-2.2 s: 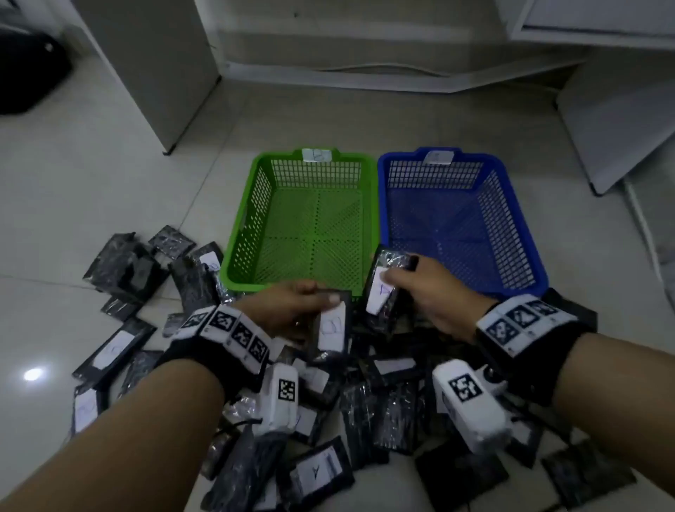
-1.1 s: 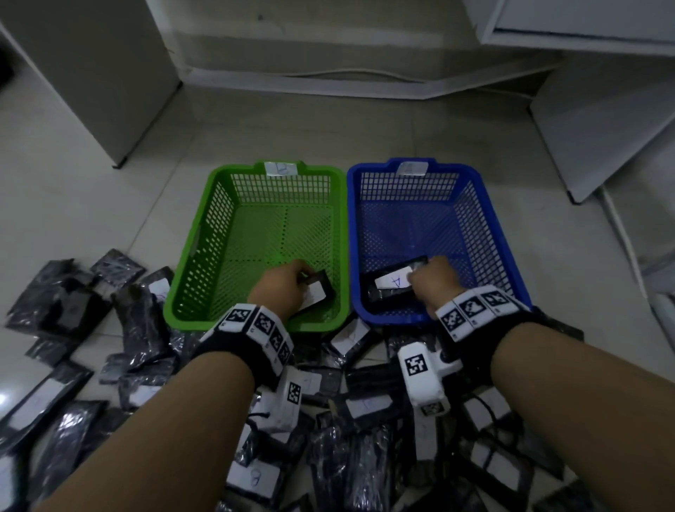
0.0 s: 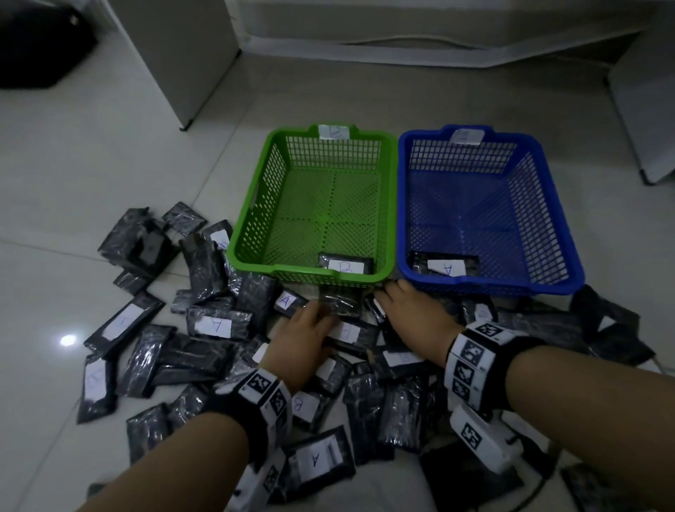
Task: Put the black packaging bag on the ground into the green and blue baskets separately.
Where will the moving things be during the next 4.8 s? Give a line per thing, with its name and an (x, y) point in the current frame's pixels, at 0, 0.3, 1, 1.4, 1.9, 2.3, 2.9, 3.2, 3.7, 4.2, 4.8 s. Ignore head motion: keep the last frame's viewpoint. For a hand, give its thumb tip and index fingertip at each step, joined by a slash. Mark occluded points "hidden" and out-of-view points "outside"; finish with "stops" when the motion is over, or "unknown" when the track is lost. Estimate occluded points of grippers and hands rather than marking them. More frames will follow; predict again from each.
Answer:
long black bag with white label: (350, 334) (350, 334) (322, 300) (299, 242) (293, 256) stops
black bag with red letter B: (377, 307) (383, 318) (351, 226) (342, 257) (351, 257) stops
small black bag labelled A: (288, 303) (288, 303) (288, 303) (288, 303) (288, 303) (278, 300) (310, 277) (365, 212) (492, 237) (497, 276) (505, 259)
black bag labelled A: hidden hidden hidden hidden (248, 289) (247, 291) (256, 292) (303, 229) (438, 200) (452, 243) (458, 250)
left hand: (332, 351)/(335, 321) (337, 346)/(339, 310) (307, 324)/(306, 274) (287, 254)/(291, 226) (270, 240)/(279, 231) (261, 309)/(244, 286) (248, 333)/(255, 301) (301, 247)/(303, 207) (430, 200)/(432, 182) (445, 244)/(440, 227) (434, 266)/(455, 241)
right hand: (398, 313)/(375, 288) (413, 352)/(396, 311) (346, 249)/(352, 217) (345, 266)/(346, 250) (321, 272)/(310, 267) (280, 319)/(291, 288) (309, 302)/(319, 268) (361, 238)/(374, 202) (516, 239)/(508, 228) (512, 267)/(507, 259) (524, 247)/(517, 245)

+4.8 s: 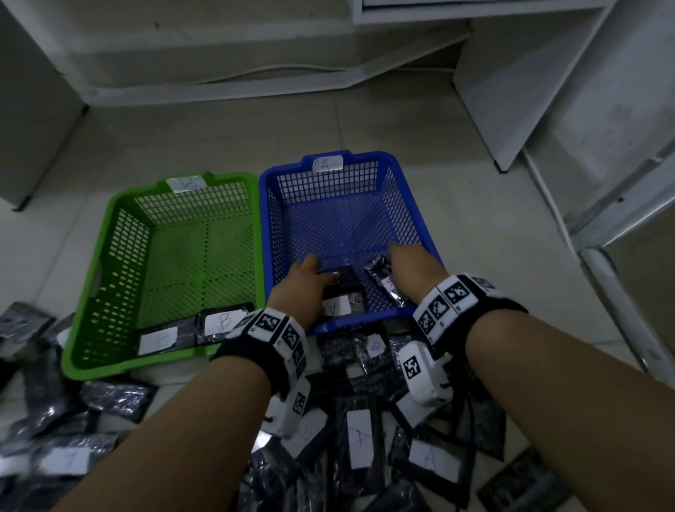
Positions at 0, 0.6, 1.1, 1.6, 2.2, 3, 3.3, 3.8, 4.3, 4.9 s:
black bag labelled A: (343, 280) (322, 279) stops
black bag labelled B: hidden hidden (327, 388) (303, 375) (243, 324) (203, 268) (226, 291) stops
black bag labelled A: hidden hidden hidden (393, 368) (315, 318) (314, 244) (308, 249) (311, 256) stops
black bag labelled B: (304, 433) (304, 433) (304, 433) (304, 433) (304, 433) (304, 433) (304, 433) (304, 433) (314, 424) (264, 399)
small black bag labelled B: (372, 347) (372, 347) (372, 347) (372, 347) (372, 347) (372, 347) (372, 347) (372, 347) (371, 348) (324, 370)
left hand: (319, 305)/(336, 273) (328, 324)/(338, 315) (325, 410)/(325, 377) (295, 368)/(308, 352) (232, 333)/(228, 296) (177, 274)/(189, 257) (211, 291)/(219, 279) (217, 281)/(229, 265) (331, 447)/(311, 390) (255, 390)/(264, 378)
right hand: (397, 266)/(394, 263) (406, 325)/(396, 329) (410, 367)/(385, 332) (391, 385)/(386, 363) (345, 326)/(342, 303) (349, 241)/(334, 228) (345, 243)/(324, 233) (336, 267)/(323, 259) (367, 365)/(374, 344) (323, 365)/(326, 349)

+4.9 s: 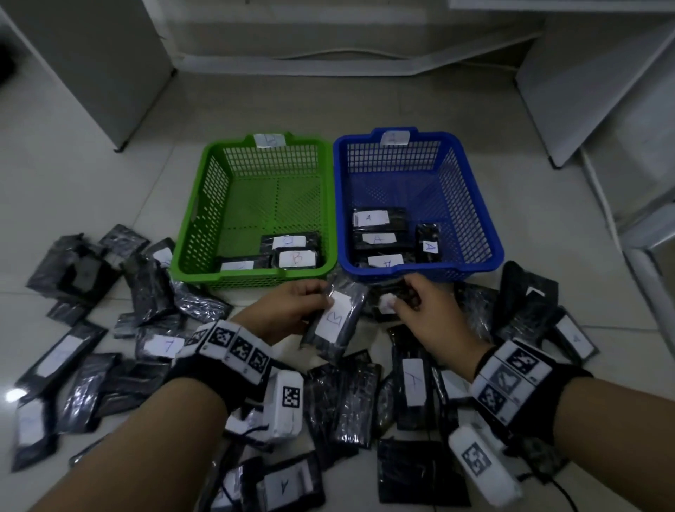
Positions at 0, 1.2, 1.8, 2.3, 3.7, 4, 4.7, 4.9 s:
black bag labelled B: (335, 317) (247, 236) (244, 241) stops
small black bag labelled B: (386, 303) (295, 255) stops
black bag labelled B: hidden (221, 382) (221, 382) (231, 386) (226, 201) (252, 211) (259, 223) (252, 217)
small square black bag labelled B: (302, 304) (302, 304) (302, 304) (292, 318) (305, 214) (299, 207) (295, 223) (285, 214)
left hand: (331, 306)/(338, 299) (228, 234)/(243, 227) (229, 239)/(243, 233) (215, 399)/(242, 360) (208, 221)/(213, 191) (231, 218)/(238, 196) (234, 224)/(247, 215) (228, 225)/(240, 219)
right hand: (388, 296)/(390, 286) (304, 245)/(291, 237) (298, 289)/(287, 288) (294, 339)/(281, 302) (302, 214)/(301, 204) (299, 197)/(290, 185) (300, 227)/(289, 218) (270, 224)/(260, 224)

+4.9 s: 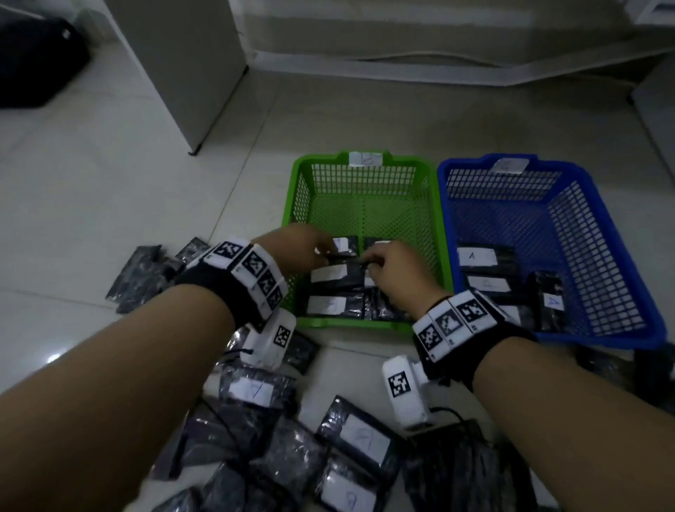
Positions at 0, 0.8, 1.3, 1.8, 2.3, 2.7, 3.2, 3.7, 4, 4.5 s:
shiny black bag labelled A: (256, 390) (262, 393) (283, 308) (289, 274) (297, 250) (430, 220) (530, 252) (539, 247) (531, 244) (531, 244)
black bag labelled B: (363, 437) (332, 412) (341, 383) (365, 279) (339, 223) stops
black bag with white label: (535, 407) (535, 407) (535, 407) (535, 407) (535, 407) (535, 407) (535, 407) (535, 407) (527, 405) (557, 386)
left hand: (326, 261)/(335, 252) (245, 406)/(246, 385) (265, 327)/(272, 309) (270, 290)/(276, 265) (288, 254)/(292, 235) (431, 217)/(425, 206) (530, 240)/(547, 251) (561, 264)/(566, 262) (533, 365)/(537, 358) (488, 381)/(501, 369)
right hand: (372, 263)/(358, 260) (320, 433)/(328, 383) (332, 360)/(337, 357) (385, 271)/(386, 260) (362, 226)/(363, 238) (518, 271)/(508, 270) (591, 352)/(587, 344) (607, 358)/(592, 335) (576, 409)/(554, 395) (584, 393)/(568, 385)

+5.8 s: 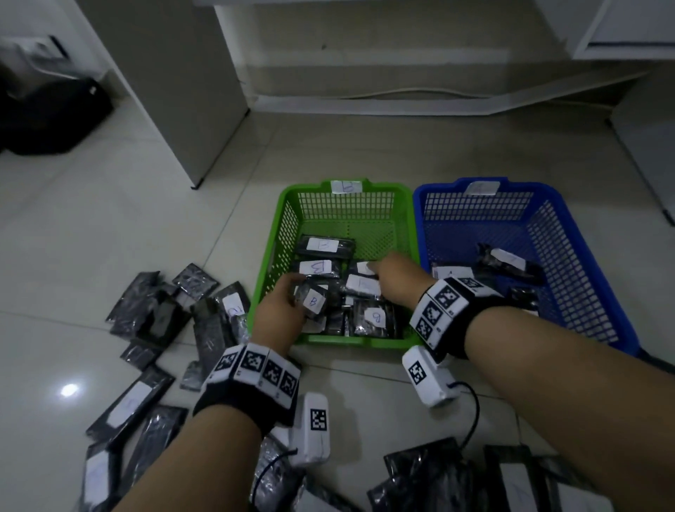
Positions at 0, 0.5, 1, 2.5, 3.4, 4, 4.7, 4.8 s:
small square black bag labelled B: (312, 300) (322, 317) (317, 316) stops
long black bag labelled A: hidden (404, 476) (409, 487) (409, 260) (464, 245) (456, 246) stops
shiny black bag labelled A: (444, 507) (444, 507) (449, 490) (486, 255) (465, 291) (459, 281) stops
long black bag labelled A: (517, 483) (517, 483) (517, 483) (517, 483) (517, 483) (517, 483) (491, 356) (488, 314)
black bag labelled A: hidden hidden hidden (425, 467) (425, 467) (427, 478) (419, 336) (407, 326)
left hand: (297, 306)/(307, 282) (324, 350)/(331, 333) outside/(397, 471) (384, 277)/(393, 267) (460, 247)/(458, 242) (473, 459)/(475, 427) (412, 357)/(414, 341) (409, 356)/(408, 329)
right hand: (388, 277)/(371, 271) (410, 424)/(393, 421) (436, 502)/(426, 443) (507, 264)/(503, 249) (493, 292)/(500, 277) (523, 459)/(511, 430) (511, 323)/(511, 325) (518, 299)/(517, 298)

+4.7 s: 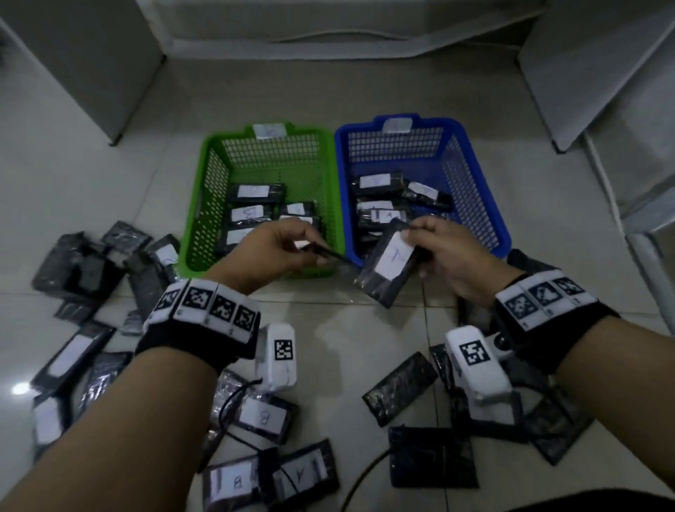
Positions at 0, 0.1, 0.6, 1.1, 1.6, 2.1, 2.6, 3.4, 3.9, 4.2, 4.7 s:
long black bag labelled A: (390, 262) (388, 229) (391, 229) hidden hidden hidden hidden hidden hidden hidden hidden
black bag labelled A: (331, 253) (318, 244) (318, 233) (390, 223) (399, 244) (399, 244) hidden hidden hidden hidden hidden
black bag labelled A: (469, 375) (469, 375) (469, 375) (462, 372) (456, 369) (470, 297) (453, 238) (394, 251) stops
shiny black bag labelled A: (400, 389) (400, 389) (400, 389) (400, 389) (400, 389) (397, 353) (397, 258) (404, 205) (395, 212) stops
black bag labelled A: hidden hidden hidden hidden hidden (464, 355) (464, 355) (464, 355) (468, 356) (488, 335) (491, 301)
black bag labelled A: (494, 414) (494, 414) (494, 414) (494, 414) (494, 414) (494, 414) (494, 414) (494, 414) (494, 414) (500, 411) (495, 434)
left hand: (320, 266)/(322, 254) (315, 264)/(314, 243) (318, 246)/(311, 210) (371, 218)/(382, 204) (424, 286)/(424, 274) (410, 343)/(412, 340) (394, 257)/(408, 235) (394, 209)/(406, 197) (453, 370)/(456, 359) (471, 419)/(479, 389) (457, 440)/(476, 404)
right hand: (403, 231)/(402, 232) (409, 211)/(408, 211) (410, 215)/(412, 208) (439, 231)/(428, 226) (455, 390)/(449, 348) (475, 285)/(482, 283) (473, 226)/(470, 219) (462, 254)/(453, 248) (485, 369)/(461, 348) (508, 347)/(492, 332) (505, 311)/(495, 296)

